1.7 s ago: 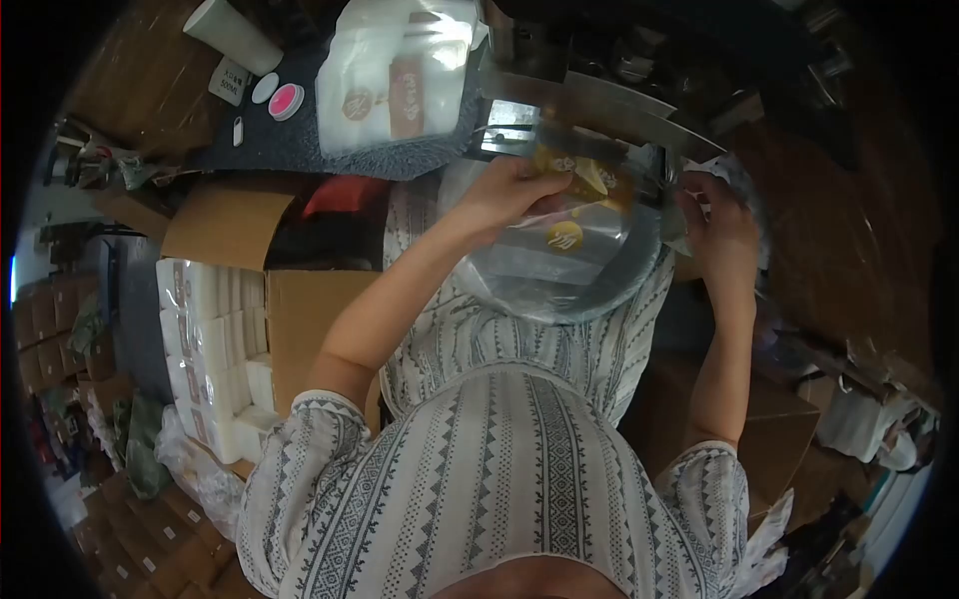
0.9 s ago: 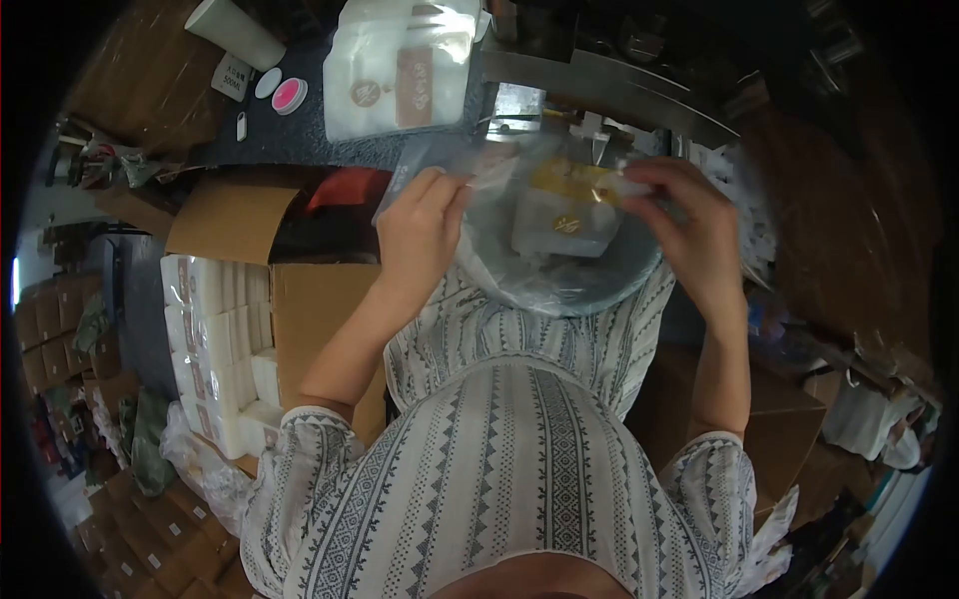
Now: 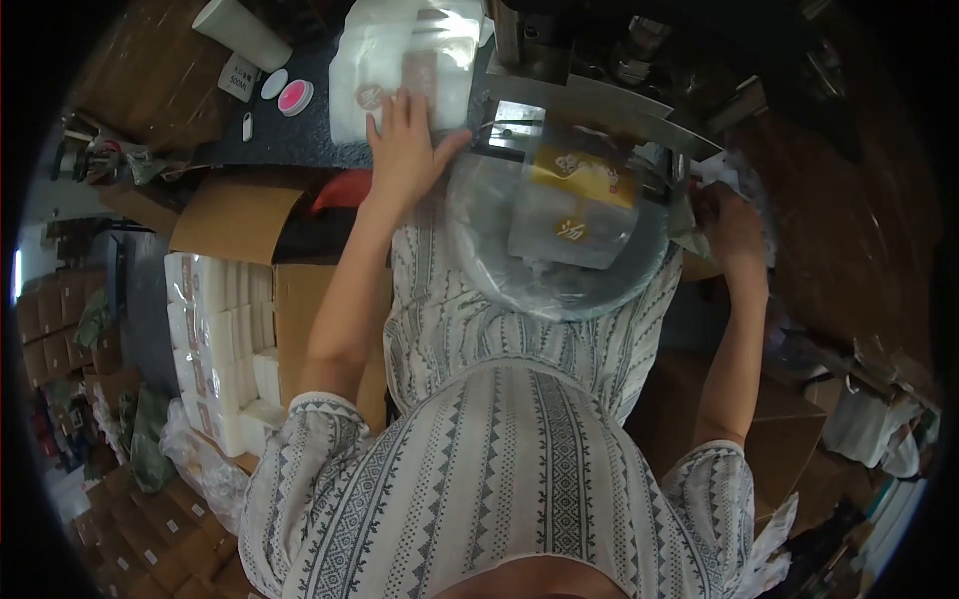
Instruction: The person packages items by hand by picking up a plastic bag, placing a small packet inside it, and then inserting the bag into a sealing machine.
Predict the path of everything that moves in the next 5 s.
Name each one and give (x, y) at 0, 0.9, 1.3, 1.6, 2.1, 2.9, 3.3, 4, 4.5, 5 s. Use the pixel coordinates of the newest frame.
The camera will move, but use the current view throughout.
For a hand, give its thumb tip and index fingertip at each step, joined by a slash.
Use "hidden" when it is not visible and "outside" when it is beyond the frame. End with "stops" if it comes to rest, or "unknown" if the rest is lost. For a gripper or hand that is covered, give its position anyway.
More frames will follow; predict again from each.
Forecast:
clear pouch with yellow label: (403, 72) (564, 217) (575, 199) (575, 199) hidden hidden hidden hidden hidden hidden
clear pouch with yellow label: hidden (407, 74) (404, 79) (408, 122) (481, 175) (573, 212) (572, 199) hidden hidden hidden
clear pouch with yellow label: hidden hidden hidden hidden (405, 79) (405, 79) (415, 140) (569, 206) (572, 202) hidden
clear pouch with yellow label: hidden hidden hidden hidden hidden hidden hidden (409, 84) (407, 122) (493, 192)
left hand: (440, 121)/(422, 92) (569, 190)/(564, 198) (448, 142)/(425, 113) (414, 171)/(409, 162) (476, 196)/(473, 189) (557, 167)/(546, 167) (414, 179)/(408, 170) (570, 182)/(565, 188) (446, 166)/(435, 148) (479, 203)/(479, 195)
right hand: (711, 209)/(706, 202) (652, 185)/(654, 152) (709, 205)/(719, 191) (725, 205)/(731, 193) (656, 194)/(670, 180) (708, 186)/(717, 176) (686, 198)/(700, 186) (650, 189)/(663, 155) (702, 193)/(698, 166) (597, 194)/(610, 180)

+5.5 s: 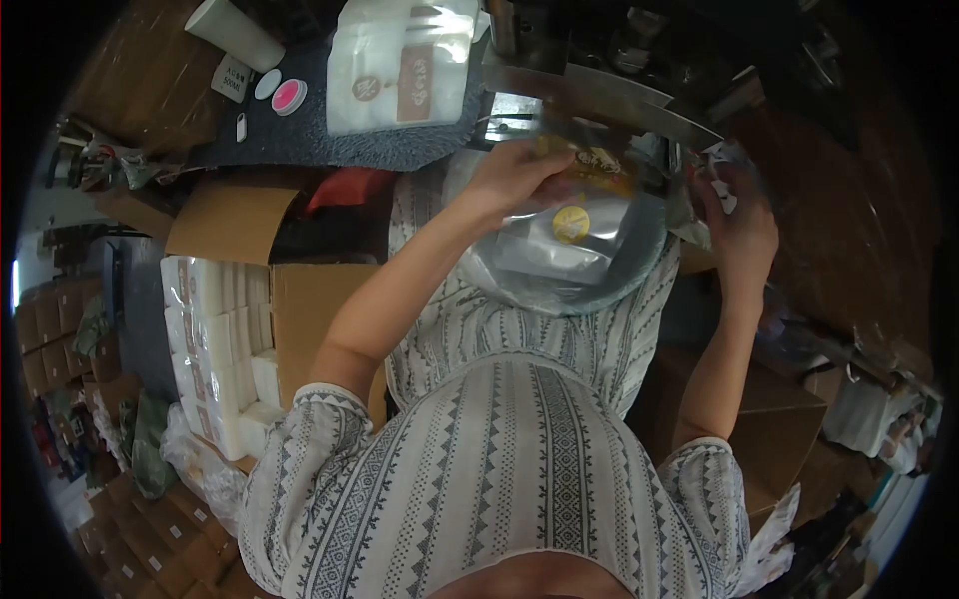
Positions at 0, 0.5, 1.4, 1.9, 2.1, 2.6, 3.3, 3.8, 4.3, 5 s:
clear pouch with yellow label: (399, 66) (406, 107) (566, 200) (565, 194) (565, 194) hidden hidden hidden hidden hidden
clear pouch with yellow label: hidden hidden (405, 89) (418, 137) (431, 167) (566, 196) (571, 191) hidden hidden hidden
clear pouch with yellow label: hidden hidden hidden hidden (402, 66) (402, 66) (423, 125) (523, 201) (572, 195) (570, 205)
clear pouch with yellow label: hidden hidden hidden hidden hidden hidden hidden (409, 87) (409, 87) (474, 158)
small white plastic spout: hidden hidden hidden (640, 169) (553, 168) hidden hidden hidden hidden hidden
small white plastic spout: hidden hidden hidden hidden hidden hidden (706, 179) (594, 193) (590, 175) (583, 151)
left hand: (567, 143)/(571, 157) (432, 167)/(420, 129) (572, 159)/(570, 175) (422, 176)/(419, 155) (429, 185)/(430, 175) (571, 151)/(571, 162) (423, 178)/(419, 168) (532, 223)/(534, 215) (540, 145)/(534, 145) (456, 185)/(454, 178)
right hand: (691, 194)/(704, 167) (716, 207)/(722, 188) (669, 184)/(671, 160) (650, 185)/(654, 170) (563, 184)/(560, 155) (670, 188)/(675, 156) (708, 199)/(714, 179) (610, 211)/(595, 180) (694, 155)/(700, 137) (633, 182)/(628, 160)

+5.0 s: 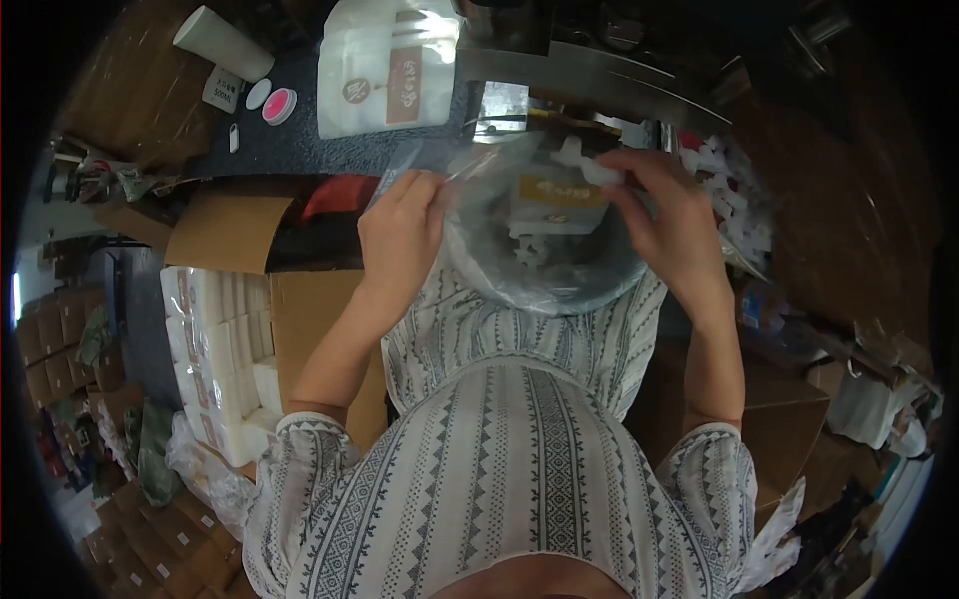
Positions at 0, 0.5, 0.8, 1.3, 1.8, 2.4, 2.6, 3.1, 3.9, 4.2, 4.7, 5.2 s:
clear pouch with yellow label: (457, 165) (557, 206) (553, 196) (553, 196) hidden hidden hidden hidden hidden hidden hidden hidden
clear pouch with yellow label: (387, 69) (387, 69) (387, 69) (399, 148) (554, 205) (547, 197) (547, 197) hidden hidden hidden hidden hidden
clear pouch with yellow label: hidden hidden hidden (390, 76) (390, 76) (394, 128) (430, 172) (561, 197) (550, 216) hidden hidden hidden
clear pouch with yellow label: hidden hidden hidden hidden hidden hidden (389, 76) (389, 76) (446, 181) (546, 220) (558, 203) (558, 203)
clear pouch with yellow label: hidden hidden hidden hidden hidden hidden hidden hidden (387, 70) (387, 70) (392, 82) (401, 125)
small white plastic spout: (601, 172) (585, 121) hidden hidden hidden hidden hidden hidden hidden hidden hidden hidden
small white plastic spout: hidden hidden hidden (556, 159) (578, 120) hidden hidden hidden hidden hidden hidden hidden
small white plastic spout: hidden hidden hidden hidden hidden (647, 169) (542, 171) hidden hidden hidden hidden hidden
small white plastic spout: hidden hidden hidden hidden hidden hidden hidden hidden (541, 179) (585, 135) (574, 150) (565, 164)
left hand: (444, 190)/(441, 184) (555, 173)/(551, 185) (479, 106)/(459, 92) (399, 172)/(398, 168) (556, 174)/(557, 182) (407, 175)/(400, 166) (430, 191)/(426, 185) (560, 145)/(562, 160) (445, 202)/(446, 194) (549, 191)/(544, 198) (449, 163)/(431, 114) (406, 164)/(412, 145)
right hand: (621, 182)/(615, 159) (648, 174)/(650, 140) (695, 186)/(694, 171) (568, 179)/(565, 146) (641, 174)/(643, 145) (665, 177)/(662, 159) (557, 184)/(554, 155) (676, 183)/(679, 157) (560, 191)/(550, 163) (620, 171)/(625, 142) (710, 194)/(714, 182) (704, 195)/(714, 185)

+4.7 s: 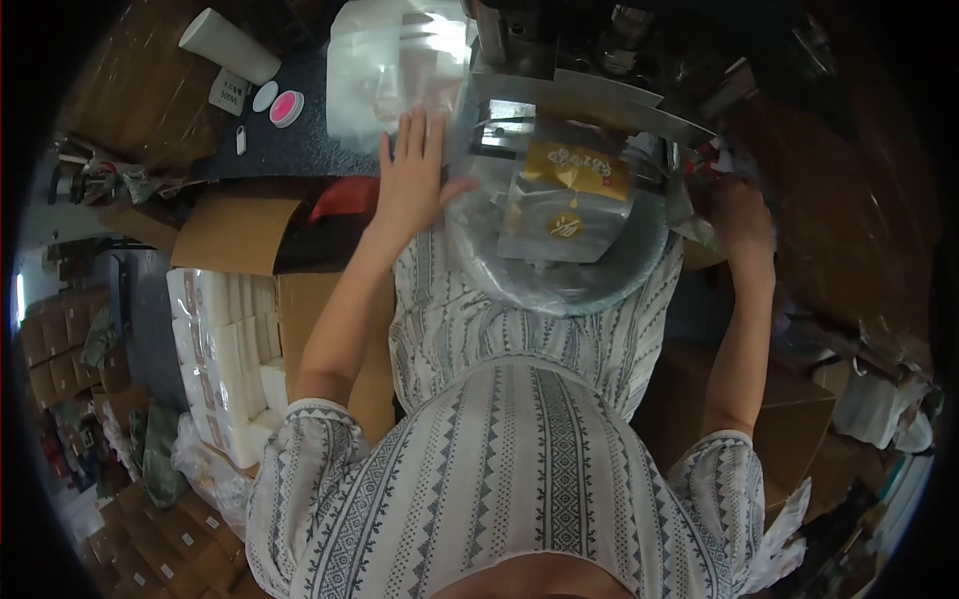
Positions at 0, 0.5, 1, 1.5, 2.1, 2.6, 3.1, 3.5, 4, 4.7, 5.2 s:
clear pouch with yellow label: (400, 84) (410, 127) (468, 172) (565, 214) (567, 193) hidden hidden hidden hidden hidden hidden
clear pouch with yellow label: hidden hidden (399, 71) (399, 71) (402, 119) (532, 212) (569, 194) (569, 194) hidden hidden hidden
clear pouch with yellow label: hidden hidden hidden hidden hidden (397, 70) (397, 70) (411, 139) (531, 217) (567, 206) (567, 206)
clear pouch with yellow label: hidden hidden hidden hidden hidden hidden hidden hidden (396, 70) (398, 66) (397, 104)
small white plastic spout: hidden hidden (619, 177) (589, 127) hidden hidden hidden hidden hidden hidden hidden
left hand: (457, 164)/(439, 116) (415, 166)/(420, 147) (463, 195)/(465, 183) (562, 177)/(562, 188) (420, 169)/(414, 150) (524, 223)/(522, 221) (486, 107)/(471, 100) (422, 174)/(414, 156) (537, 228)/(534, 221) (418, 54)/(402, 48) (454, 175)/(437, 137)
right hand: (715, 194)/(719, 183) (710, 196)/(719, 185) (638, 191)/(631, 161) (656, 184)/(658, 160) (707, 181)/(709, 166) (584, 197)/(575, 170) (702, 176)/(710, 168) (716, 181)/(718, 169) (585, 202)/(591, 187) (746, 250)/(758, 246) (706, 204)/(709, 189)

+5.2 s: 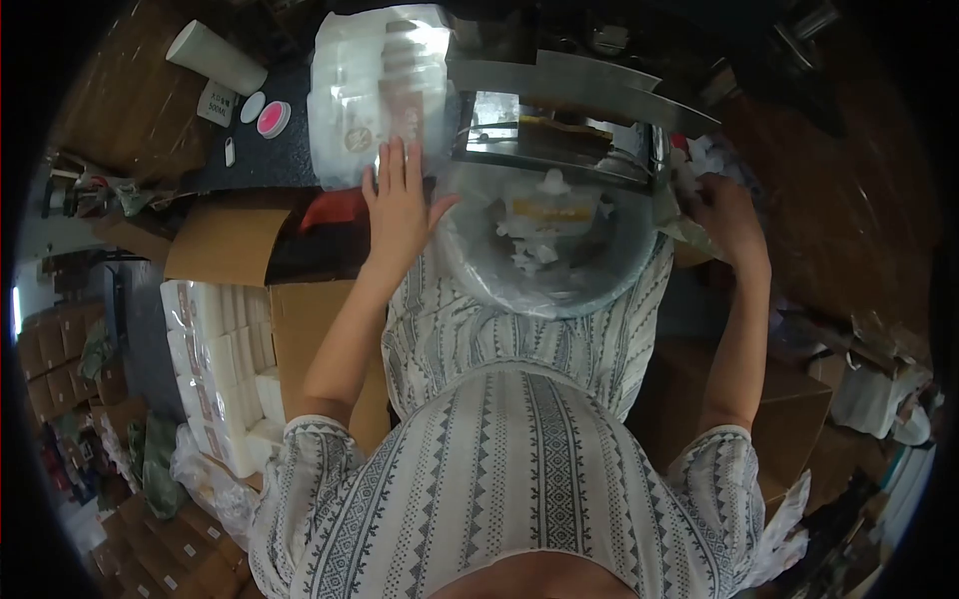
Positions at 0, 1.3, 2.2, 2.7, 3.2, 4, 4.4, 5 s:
clear pouch with yellow label: (381, 114) (542, 229) (560, 209) hidden hidden hidden hidden hidden
clear pouch with yellow label: hidden (378, 105) (378, 140) (481, 213) (552, 208) (540, 223) hidden hidden
clear pouch with yellow label: hidden hidden hidden (375, 98) (375, 98) (467, 197) (552, 202) (559, 202)
clear pouch with yellow label: hidden hidden hidden hidden hidden (374, 96) (374, 96) (391, 146)
small white plastic spout: hidden hidden hidden (568, 192) (565, 171) (561, 139) hidden hidden
left hand: (440, 183)/(422, 145) (548, 224)/(543, 214) (403, 186)/(398, 165) (494, 224)/(490, 218) (550, 157)/(552, 174) (478, 221)/(478, 214) (547, 157)/(550, 170) (409, 189)/(404, 167)
right hand: (694, 203)/(697, 188) (586, 204)/(589, 177) (688, 182)/(694, 168) (564, 203)/(573, 173) (672, 167)/(679, 148) (542, 193)/(546, 165) (685, 171)/(699, 156) (702, 183)/(708, 165)

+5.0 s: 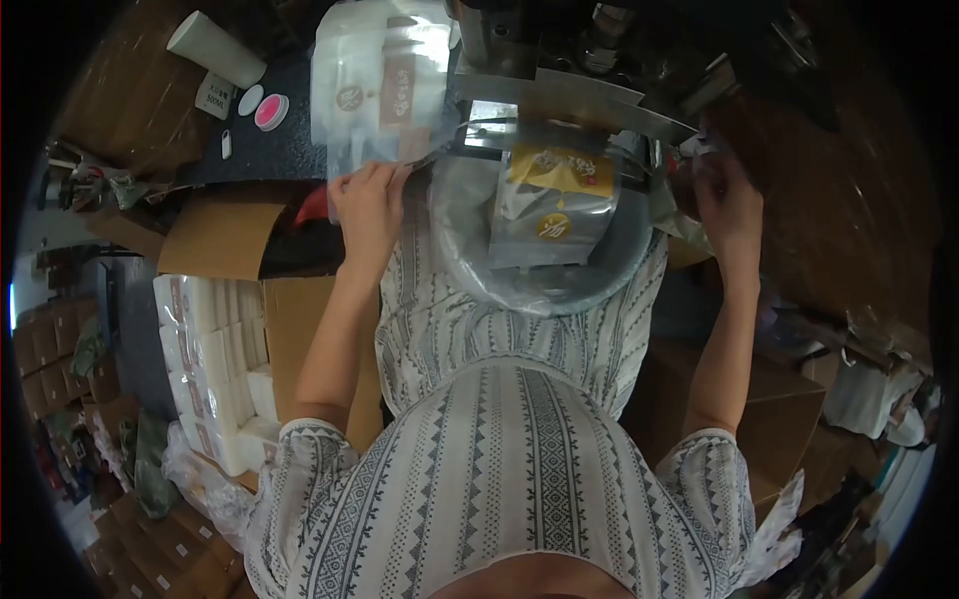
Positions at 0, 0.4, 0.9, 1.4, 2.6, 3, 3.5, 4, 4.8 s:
clear pouch with yellow label: (390, 138) (468, 202) (551, 205) (548, 197) hidden hidden hidden hidden hidden
clear pouch with yellow label: hidden (377, 76) (377, 76) (393, 151) (535, 225) (535, 225) (535, 225) hidden hidden
clear pouch with yellow label: hidden hidden hidden (378, 74) (379, 87) (382, 126) (407, 163) (481, 194) (553, 199)
small white plastic spout: hidden hidden hidden (609, 173) hidden (544, 205) hidden hidden hidden
left hand: (406, 182)/(401, 160) (485, 216)/(480, 212) (557, 148)/(560, 160) (393, 181)/(389, 176) (423, 84)/(392, 49) (417, 181)/(410, 147) (406, 191)/(403, 184) (471, 214)/(470, 205) (430, 151)/(404, 119)
right hand: (698, 180)/(704, 162) (564, 204)/(556, 175) (687, 184)/(694, 172) (612, 183)/(614, 161) (715, 208)/(721, 204) (715, 201)/(710, 184) (700, 186)/(701, 173) (591, 196)/(586, 166) (685, 177)/(689, 156)

